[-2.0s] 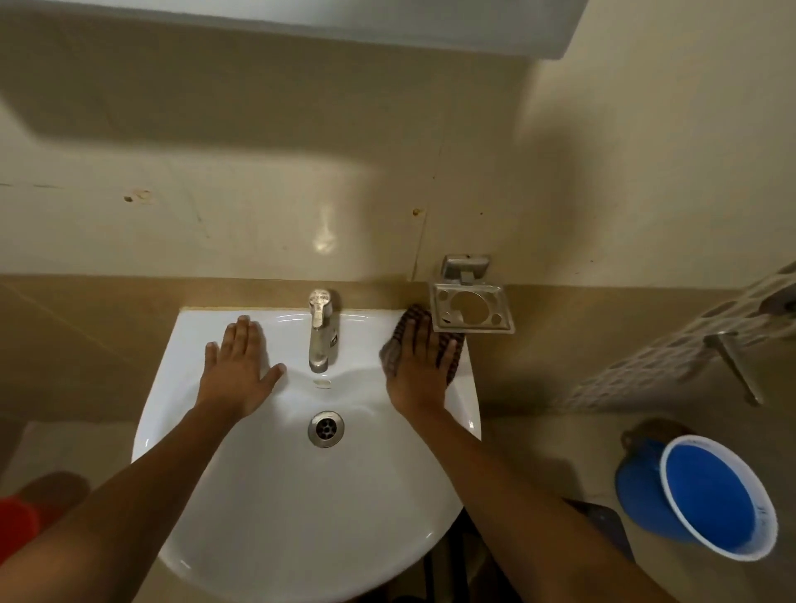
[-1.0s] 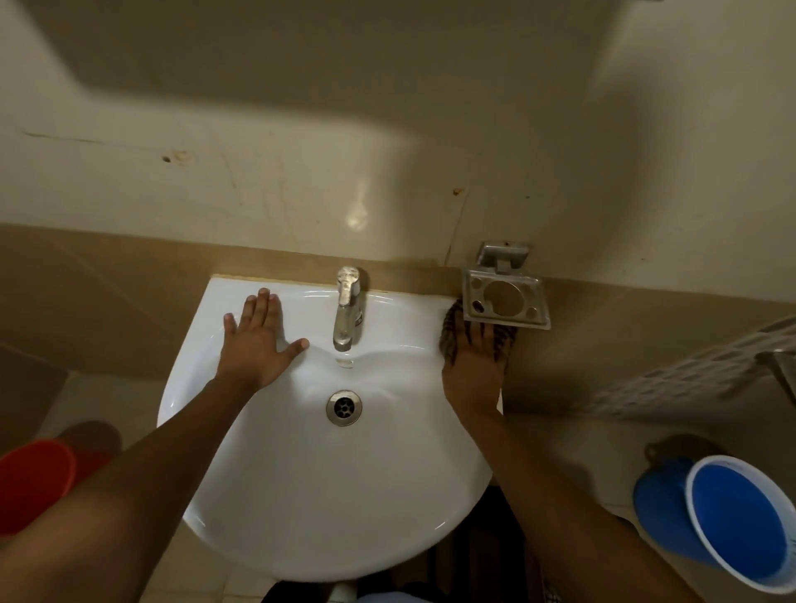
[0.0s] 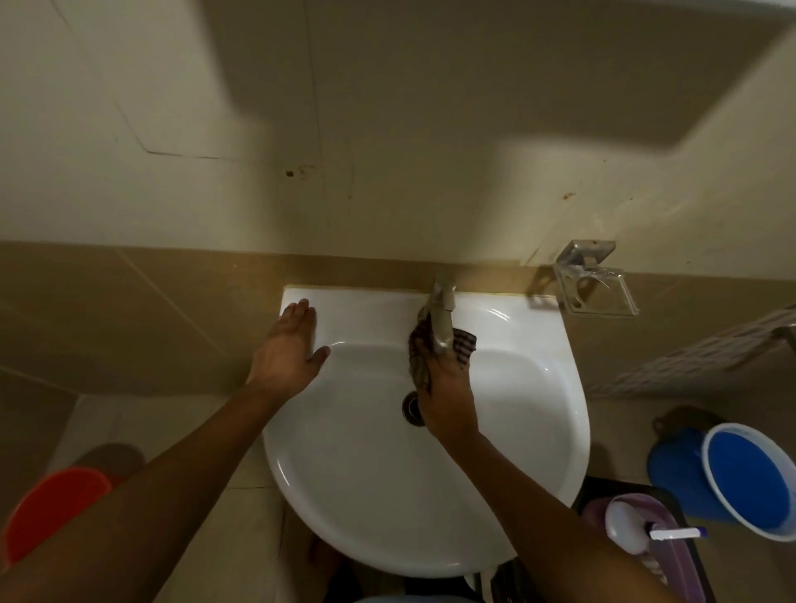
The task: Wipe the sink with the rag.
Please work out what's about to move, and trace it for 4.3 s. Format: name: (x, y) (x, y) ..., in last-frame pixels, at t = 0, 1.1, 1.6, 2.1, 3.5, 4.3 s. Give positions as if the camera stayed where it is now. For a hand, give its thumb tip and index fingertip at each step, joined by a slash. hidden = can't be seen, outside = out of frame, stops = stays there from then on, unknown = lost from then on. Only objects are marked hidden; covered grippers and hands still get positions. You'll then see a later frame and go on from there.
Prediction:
dark maroon checked rag: (443, 348) (328, 330) (318, 312) (289, 400) (384, 523) (566, 433)
left hand: (327, 342)/(307, 303) (279, 342)/(277, 310) (274, 350)/(280, 334) (234, 398)/(243, 369) (308, 508)/(304, 474) (355, 522)/(337, 492)
right hand: (424, 363)/(420, 336) (300, 359)/(308, 321) (285, 332)/(300, 301) (268, 456)/(265, 393) (355, 563)/(379, 526) (545, 466)/(548, 421)

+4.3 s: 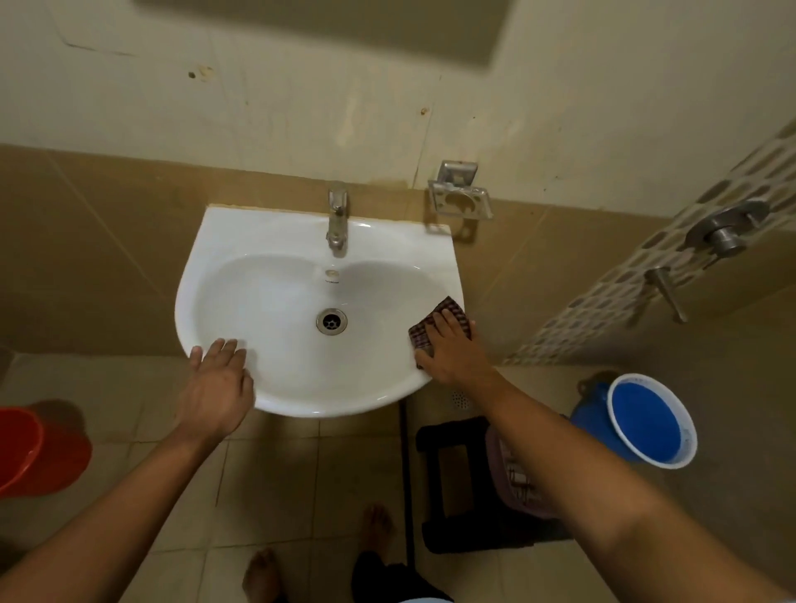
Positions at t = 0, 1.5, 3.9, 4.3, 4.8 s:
dark maroon checked rag: (439, 323) (301, 368) (255, 279) (281, 311) (358, 337)
left hand: (244, 374)/(237, 364) (200, 310)/(174, 276) stops
right hand: (418, 347)/(428, 318) (276, 377)/(282, 362) (246, 277)/(261, 280) (282, 345)/(283, 328) (338, 352)/(351, 333)

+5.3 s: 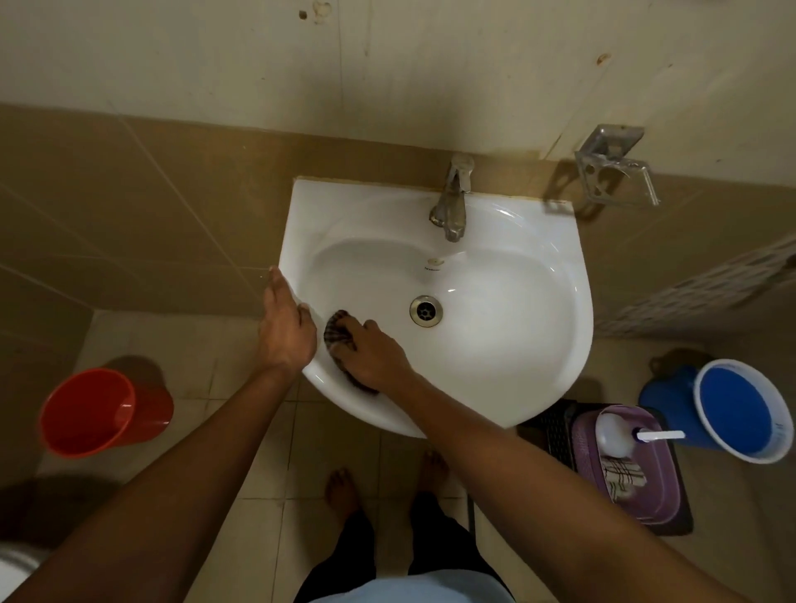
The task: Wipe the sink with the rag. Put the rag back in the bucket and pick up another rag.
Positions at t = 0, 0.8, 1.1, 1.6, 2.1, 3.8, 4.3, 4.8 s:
dark maroon checked rag: (345, 343) (377, 390) (427, 382) (560, 396) (640, 426) (687, 485) (646, 465) (642, 463)
left hand: (301, 303)/(272, 269) (301, 304)/(270, 268) (334, 302)/(278, 267) (568, 400)/(560, 377) (629, 425)/(641, 396) (699, 483)/(686, 472) (643, 465)/(641, 459) (638, 461)/(637, 455)
right hand: (336, 341)/(342, 318) (377, 362)/(361, 366) (465, 337)/(424, 339) (571, 394)/(551, 358) (653, 439)/(661, 394) (694, 502)/(676, 505) (636, 470)/(622, 470) (630, 458)/(624, 472)

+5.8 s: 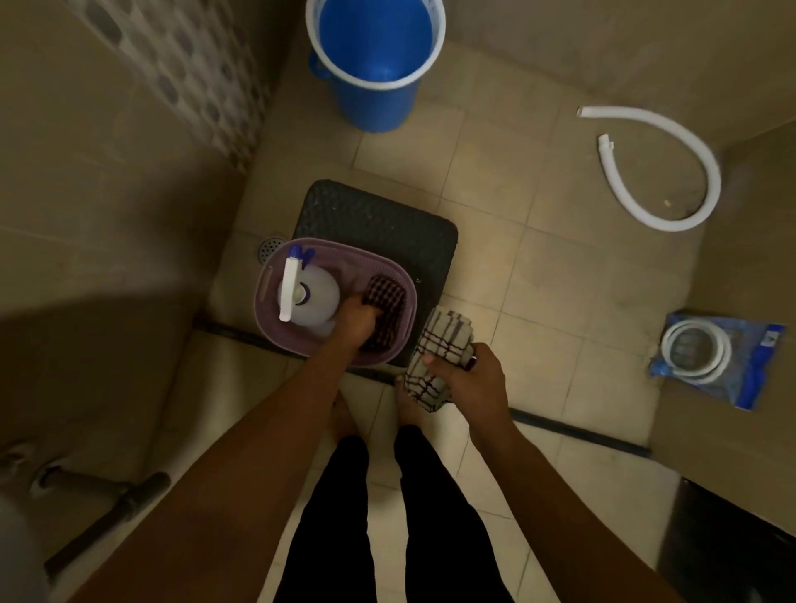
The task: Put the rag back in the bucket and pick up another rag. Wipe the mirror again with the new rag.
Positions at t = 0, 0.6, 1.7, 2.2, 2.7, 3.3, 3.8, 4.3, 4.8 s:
dark maroon checked rag: (383, 307) (377, 300) hidden (356, 334) (356, 334) hidden hidden hidden hidden
cream plaid rag: (439, 358) (429, 345) (238, 393) outside hidden hidden hidden hidden hidden
left hand: (376, 308)/(379, 304) (374, 330)/(382, 316) (190, 405)/(200, 366) outside unknown
right hand: (423, 357)/(446, 345) (416, 347)/(440, 332) (265, 384)/(236, 348) outside unknown

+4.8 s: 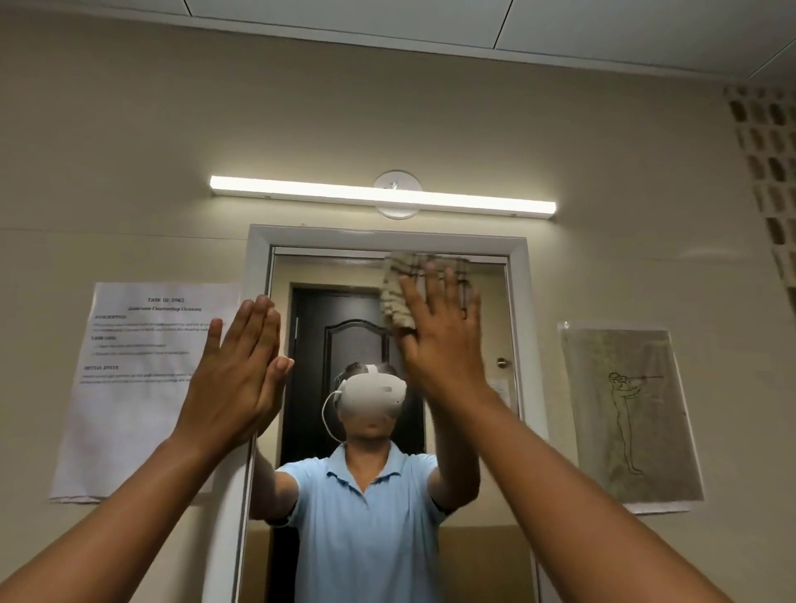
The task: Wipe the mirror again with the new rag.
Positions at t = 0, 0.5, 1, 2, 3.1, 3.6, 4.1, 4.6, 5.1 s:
cream plaid rag: (425, 290) (421, 284) (306, 284) (474, 340) (305, 372) (423, 356) (482, 451) (363, 375) (297, 461)
left hand: (283, 357)/(273, 309) (260, 363)/(259, 311) (262, 367)/(259, 315) (253, 388)/(251, 328) (254, 425)/(249, 370) (242, 432)/(244, 373) (240, 440)/(240, 378) (240, 457)/(240, 393) (260, 478)/(240, 416)
right hand: (400, 321)/(413, 270) (381, 309)/(419, 260) (270, 314)/(287, 260) (445, 367)/(472, 320) (271, 414)/(285, 352) (400, 393)/(418, 336) (445, 483)/(482, 430) (323, 413)/(352, 352) (266, 504)/(278, 437)

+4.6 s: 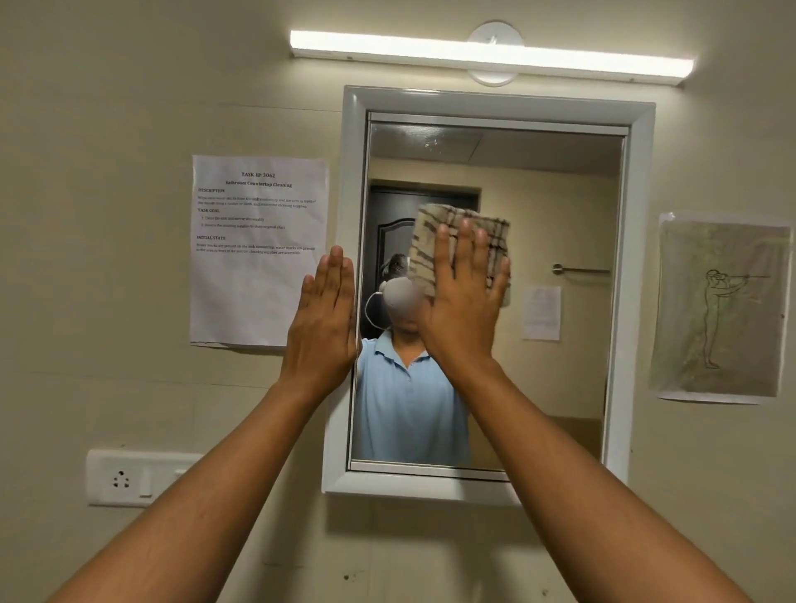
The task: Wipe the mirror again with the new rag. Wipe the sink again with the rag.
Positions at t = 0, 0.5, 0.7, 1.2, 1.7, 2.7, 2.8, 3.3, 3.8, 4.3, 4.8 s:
cream plaid rag: (459, 251) (397, 324) (423, 358) (572, 345) (419, 371) (586, 411) (592, 411) (637, 456) (571, 458) outside outside
left hand: (347, 317)/(344, 262) (365, 335)/(346, 281) (352, 340)/(345, 288) (346, 361)/(340, 308) (338, 404)/(338, 351) (324, 461)/(321, 404) (318, 491)/(313, 434) (356, 600)/(351, 541) outside/(383, 573) outside outside
right hand: (420, 285)/(449, 229) (373, 356)/(380, 303) (409, 391)/(411, 339) (528, 369)/(575, 325) (382, 400)/(408, 346) (567, 458)/(591, 400) (572, 455)/(600, 401) (619, 482)/(633, 454) (599, 474)/(576, 461) outside outside

